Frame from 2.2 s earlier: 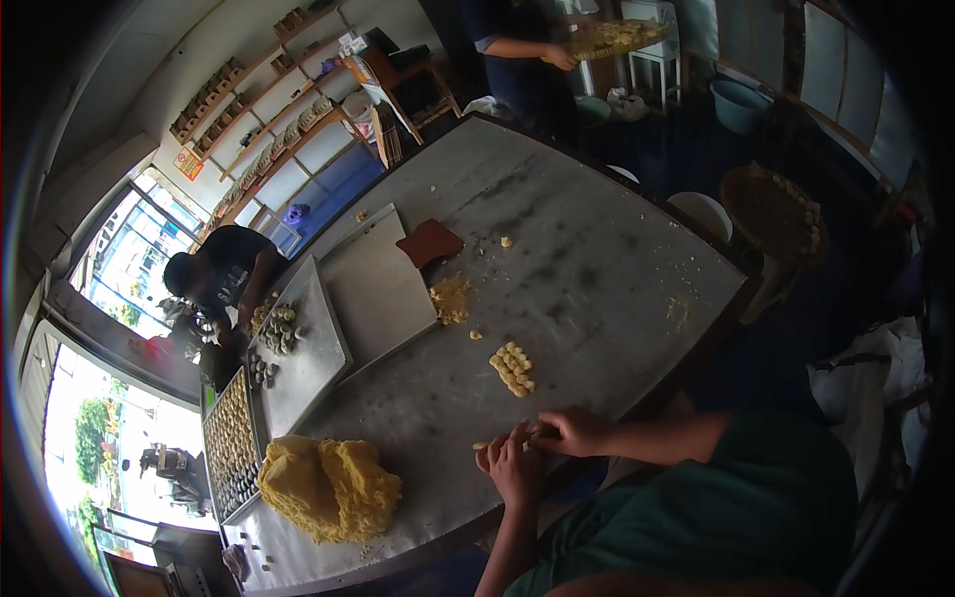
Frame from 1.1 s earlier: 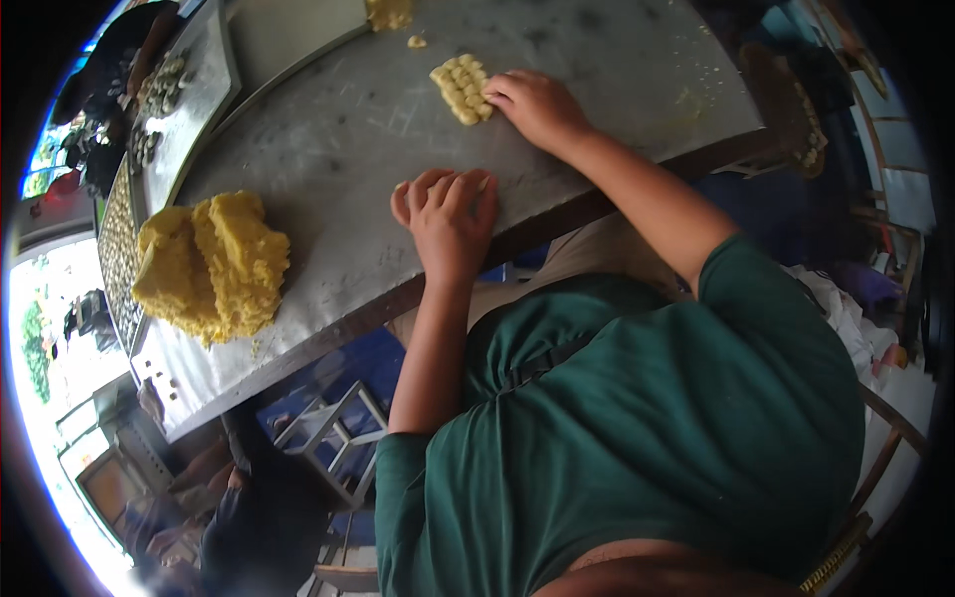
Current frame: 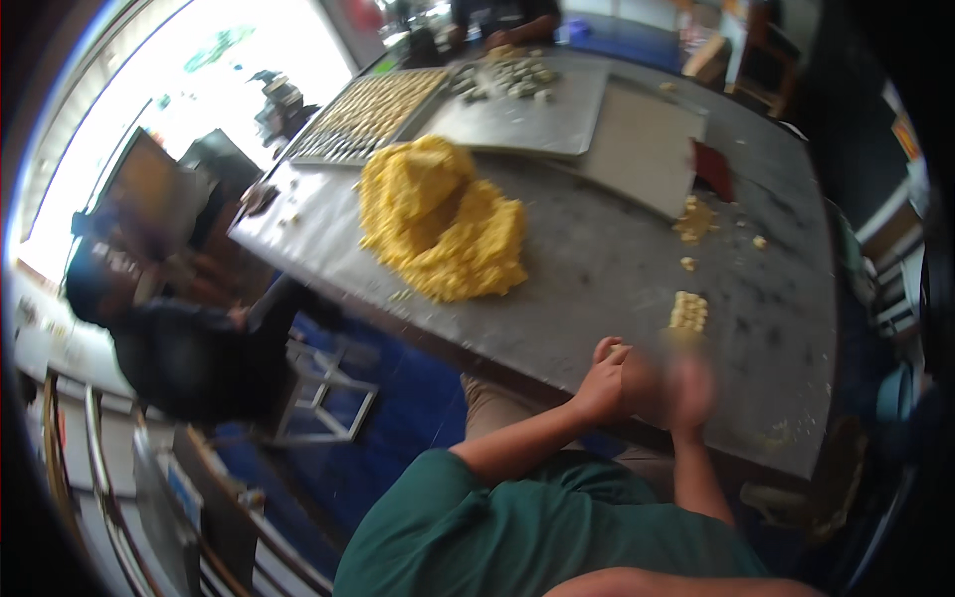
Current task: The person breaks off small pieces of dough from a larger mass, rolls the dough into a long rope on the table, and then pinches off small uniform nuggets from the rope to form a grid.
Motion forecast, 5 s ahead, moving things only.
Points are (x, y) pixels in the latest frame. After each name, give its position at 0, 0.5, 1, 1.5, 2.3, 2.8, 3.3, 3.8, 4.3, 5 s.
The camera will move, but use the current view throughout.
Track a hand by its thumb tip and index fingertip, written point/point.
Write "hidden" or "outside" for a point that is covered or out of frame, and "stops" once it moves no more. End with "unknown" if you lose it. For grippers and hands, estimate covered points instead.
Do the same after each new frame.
thin dough rope: (616, 351) (616, 348) (622, 369) hidden hidden (646, 374) hidden hidden hidden hidden
left hand: (655, 390)/(652, 381) (651, 392)/(651, 383) (630, 375)/(635, 358) (623, 371)/(627, 360) (639, 385)/(638, 379) (644, 380)/(651, 362) (641, 379)/(646, 365) stops
right hand: (681, 367)/(682, 358) (689, 355)/(694, 353) (645, 372)/(648, 367) (636, 374)/(639, 361) (708, 317)/(711, 299) (671, 358)/(675, 346) (648, 379)/(651, 364) (695, 344)/(699, 330) (700, 335)/(706, 325) (654, 375)/(656, 365)

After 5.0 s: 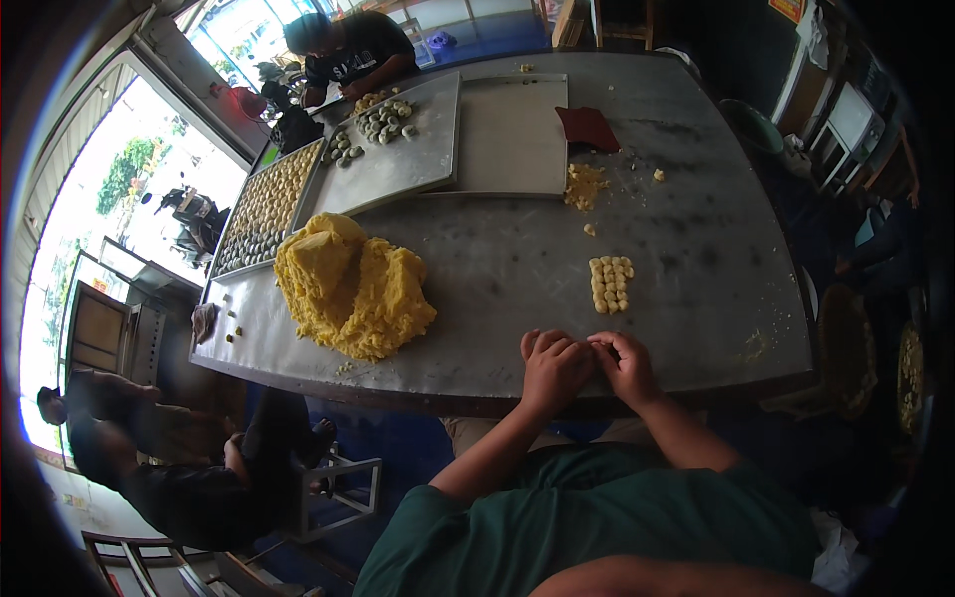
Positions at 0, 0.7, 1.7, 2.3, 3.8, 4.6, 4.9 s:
left hand: (589, 360)/(586, 348) (595, 353)/(591, 344) (595, 360)/(590, 350) (601, 353)/(596, 346) (583, 348)/(579, 337) (572, 368)/(569, 350) (540, 375)/(537, 364)
right hand: (594, 348)/(593, 338) (636, 282)/(633, 269) (610, 338)/(607, 332) (639, 288)/(635, 272) (637, 300)/(638, 283) (601, 341)/(598, 331) (615, 262)/(619, 251)

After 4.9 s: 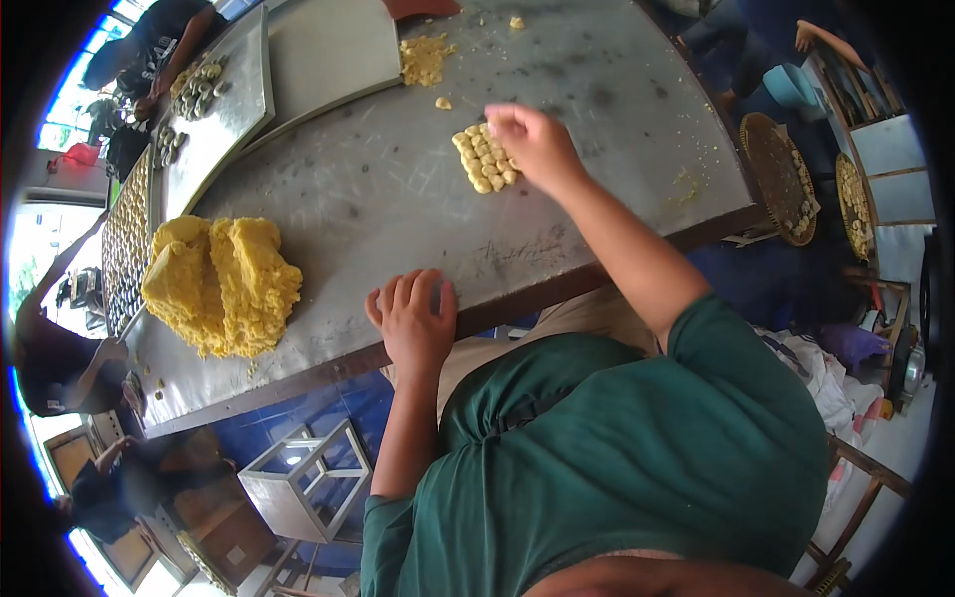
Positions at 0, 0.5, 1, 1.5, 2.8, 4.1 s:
right hand: (486, 130)/(489, 116) (454, 108)/(453, 105) (516, 87)/(511, 83) (517, 87)/(510, 83) (519, 90)/(515, 79) (538, 69)/(532, 53)

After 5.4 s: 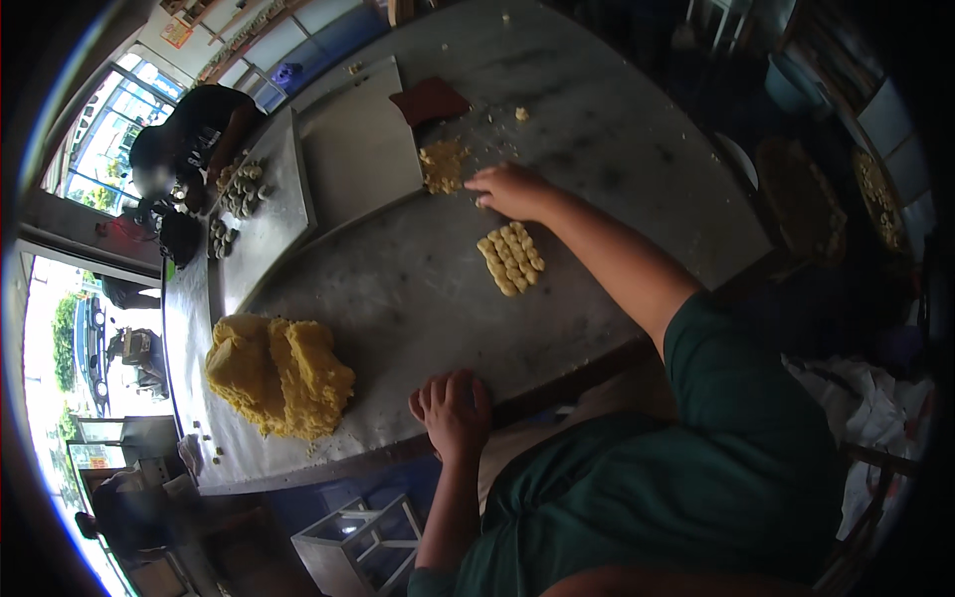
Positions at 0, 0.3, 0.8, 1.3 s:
small dough scrap: (480, 201) (481, 208) (496, 183) (512, 157)
right hand: (480, 201)/(468, 186) (487, 208)/(485, 206) (450, 186)/(454, 188) (505, 168)/(502, 158)

